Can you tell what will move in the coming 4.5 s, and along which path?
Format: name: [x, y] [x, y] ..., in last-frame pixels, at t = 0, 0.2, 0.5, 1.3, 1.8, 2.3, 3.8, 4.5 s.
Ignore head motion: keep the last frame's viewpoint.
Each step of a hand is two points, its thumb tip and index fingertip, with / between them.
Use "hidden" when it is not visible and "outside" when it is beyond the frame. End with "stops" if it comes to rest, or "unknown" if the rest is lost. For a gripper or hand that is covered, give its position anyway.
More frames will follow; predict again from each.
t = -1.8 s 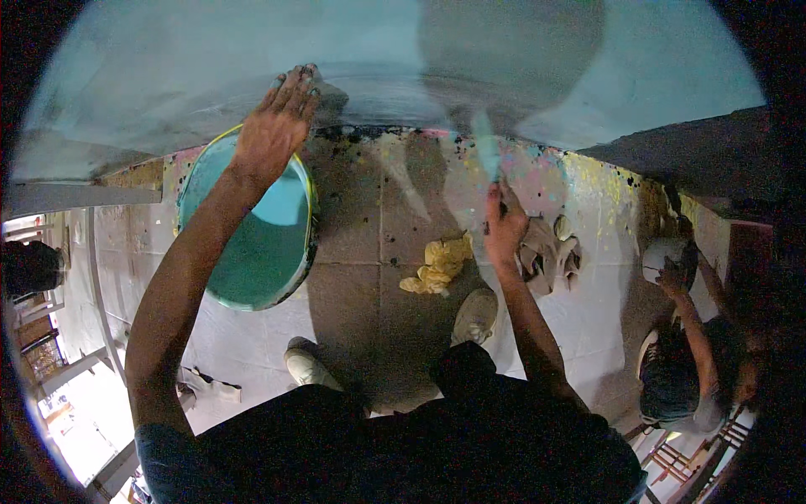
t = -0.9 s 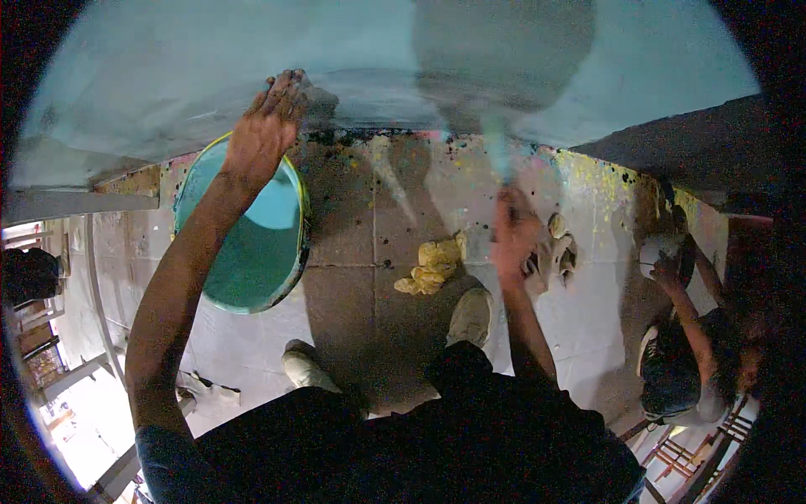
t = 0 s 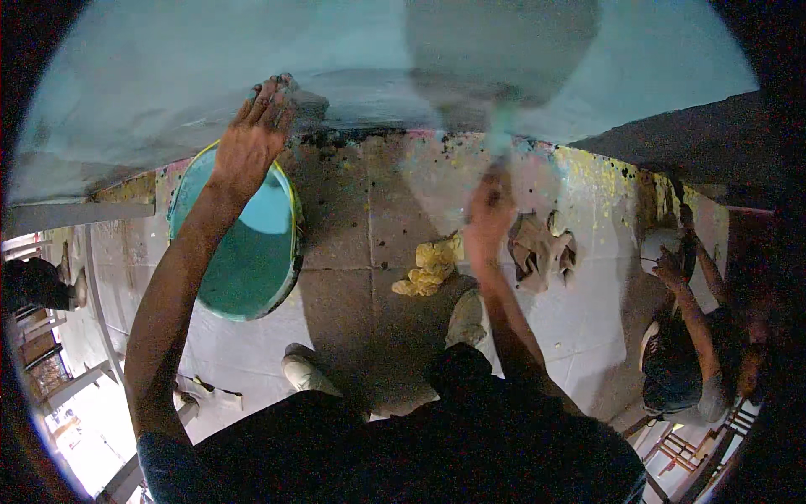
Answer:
paintbrush coated in turquoise paint: [500, 139] [337, 152] [481, 157] [574, 173] [392, 151] [523, 148] [278, 233] [264, 203]
left hand: [275, 136]/[284, 105] [276, 132]/[285, 103] [268, 143]/[281, 113] [258, 154]/[271, 123] [258, 156]/[272, 126] [242, 170]/[259, 136] [227, 291]/[226, 275] [198, 277]/[195, 261]
right hand: [486, 179]/[482, 183] [370, 202]/[366, 186] [467, 203]/[475, 193] [561, 199]/[549, 203] [402, 206]/[404, 194] [503, 178]/[510, 169] [298, 233]/[295, 218] [284, 205]/[283, 193]

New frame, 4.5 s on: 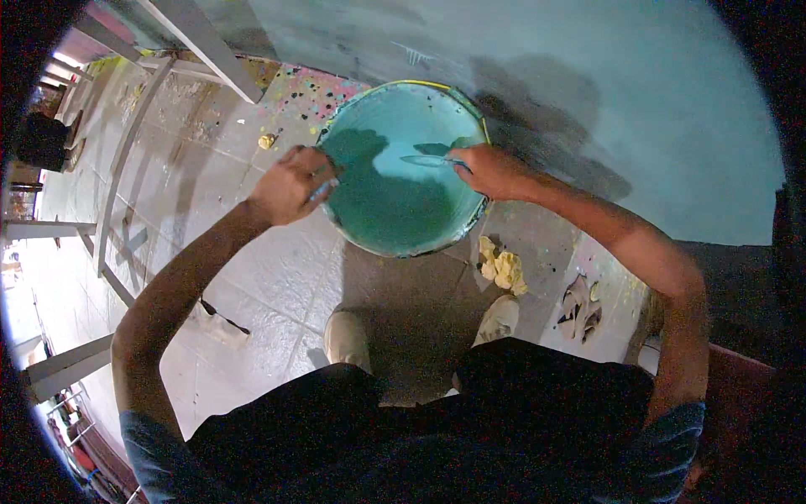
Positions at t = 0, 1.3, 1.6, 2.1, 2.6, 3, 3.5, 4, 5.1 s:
paintbrush coated in turquoise paint: [435, 161] [419, 102] [411, 102] [410, 99] [404, 131] [409, 159] [416, 156] [436, 144] [380, 97]
turquoise paint bucket with yellow handle: [403, 168] [386, 171] [381, 173] [373, 174] [371, 174] [370, 173] [370, 170] [372, 170] [290, 190]
left hand: [329, 186]/[337, 169] [302, 151]/[306, 140] [298, 152]/[303, 141] [288, 154]/[295, 140] [287, 158]/[294, 147] [287, 154]/[292, 149] [288, 151]/[292, 146] [288, 151]/[296, 139] [215, 171]/[223, 158]
right hand: [458, 173]/[455, 163] [453, 86]/[461, 74] [444, 92]/[452, 73] [434, 85]/[444, 75] [445, 106]/[449, 99] [459, 150]/[459, 137] [444, 160]/[451, 143] [449, 134]/[462, 122] [434, 109]/[431, 117]

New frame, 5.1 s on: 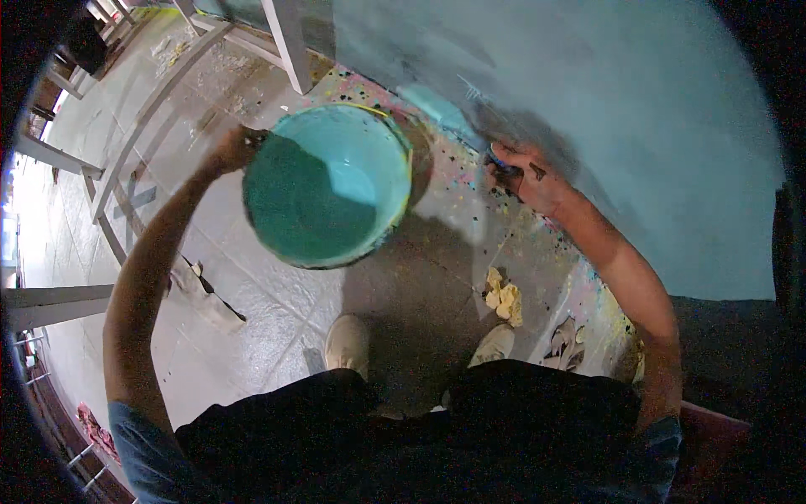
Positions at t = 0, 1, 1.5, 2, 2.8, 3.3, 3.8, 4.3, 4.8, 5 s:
paintbrush coated in turquoise paint: [453, 122] [451, 151] [420, 119] [448, 130] [532, 202] [494, 143] [319, 191] [362, 173] [397, 172] [401, 176]
turquoise paint bucket with yellow handle: [327, 185] [288, 183] [291, 184] [293, 181] [292, 179] [309, 179] [311, 187] [306, 186] [318, 185] [320, 185]
left hand: [258, 146]/[268, 135] [238, 128]/[251, 120] [243, 127]/[251, 118] [249, 122]/[258, 114] [244, 118]/[256, 114] [255, 122]/[261, 120] [249, 131]/[265, 120] [253, 123]/[257, 123] [260, 118]/[277, 110] [265, 115]/[282, 107]
right hand: [498, 145]/[491, 151] [461, 161]/[469, 174] [425, 136]/[428, 146] [454, 145]/[458, 155] [531, 223]/[529, 225] [507, 166]/[510, 161] [341, 188]/[335, 186] [397, 180]/[404, 178] [427, 182]/[432, 173] [434, 184]/[436, 173]

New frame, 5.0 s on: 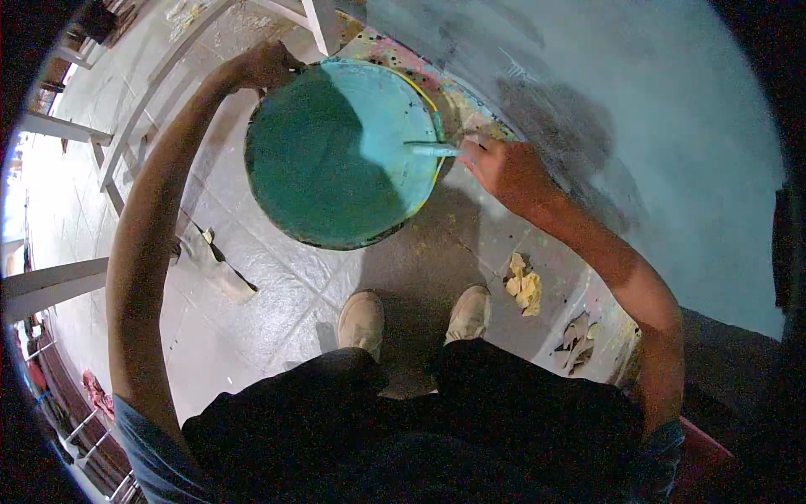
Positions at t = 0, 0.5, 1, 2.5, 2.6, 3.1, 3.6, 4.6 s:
paintbrush coated in turquoise paint: [436, 150] [423, 157] [447, 152] [465, 105] [469, 107] [533, 169] [580, 253] [575, 208]
turquoise paint bucket with yellow handle: [345, 152] [357, 150] [352, 154] [300, 151] [301, 151] [293, 148] [290, 145] [295, 142]
left hand: [287, 76]/[306, 68] [311, 65]/[325, 62] [306, 67]/[314, 63] [256, 83]/[268, 77] [257, 84]/[269, 77] [255, 82]/[260, 79] [251, 79]/[257, 74] [262, 77]/[263, 72]
right hand: [470, 162]/[474, 150] [450, 177]/[449, 170] [470, 161]/[479, 163] [464, 123]/[458, 128] [470, 126]/[465, 130] [530, 191]/[525, 190] [573, 260]/[565, 258] [562, 227]/[554, 233]

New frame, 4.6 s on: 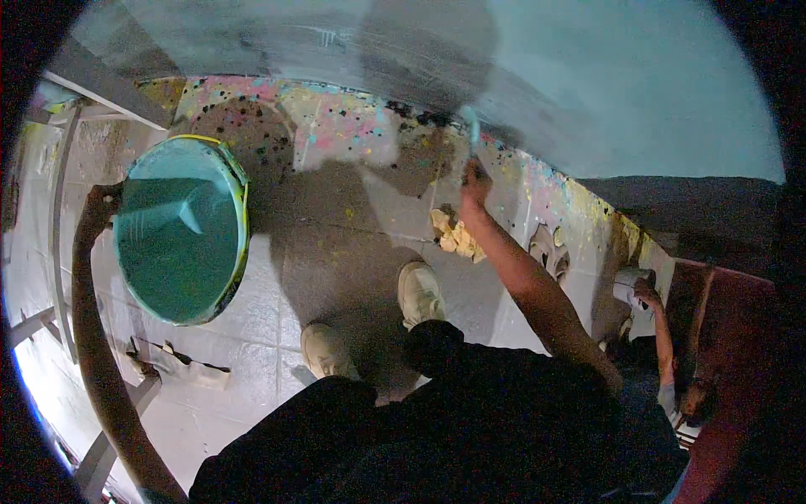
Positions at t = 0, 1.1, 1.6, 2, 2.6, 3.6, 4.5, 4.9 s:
paintbrush coated in turquoise paint: [474, 132] [471, 132] [378, 106] [424, 100] [414, 109] [442, 125] [466, 142] [289, 106]
right hand: [469, 158]/[464, 167] [462, 157]/[455, 164] [372, 132]/[369, 136] [427, 136]/[424, 139] [405, 135]/[400, 144] [411, 147]/[410, 151] [457, 162]/[449, 170] [298, 135]/[307, 132]

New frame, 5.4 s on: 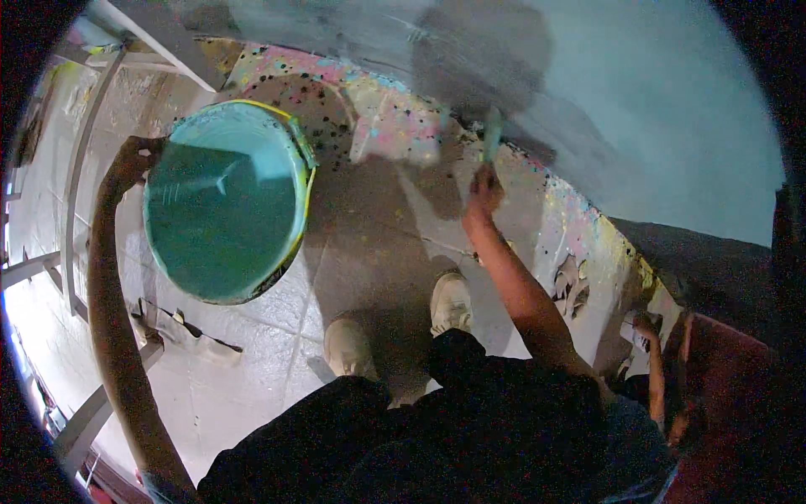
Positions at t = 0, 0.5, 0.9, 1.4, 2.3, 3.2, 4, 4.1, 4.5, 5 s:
paintbrush coated in turquoise paint: [491, 137] [413, 95] [451, 92] [525, 148] [583, 211] [599, 217] [567, 196] [589, 224] [516, 179] [569, 212]
turquoise paint bucket with yellow handle: [228, 202] [220, 201] [220, 199] [219, 203] [207, 199] [249, 216] stops
left hand: [156, 157]/[160, 147] [149, 161]/[157, 144] [149, 157]/[157, 145] [151, 156]/[161, 141] [146, 156]/[153, 144] [425, 114]/[454, 78] [516, 71]/[549, 18] [515, 67]/[549, 15] [506, 55]/[538, 4] [511, 59]/[546, 12]
right hand: [480, 166]/[474, 174] [407, 130]/[400, 138] [445, 125]/[438, 141] [506, 165]/[494, 167] [566, 221]/[562, 219] [584, 232]/[577, 230] [559, 220]/[556, 217] [572, 235]/[572, 233] [507, 201]/[506, 198] [553, 227]/[552, 224]

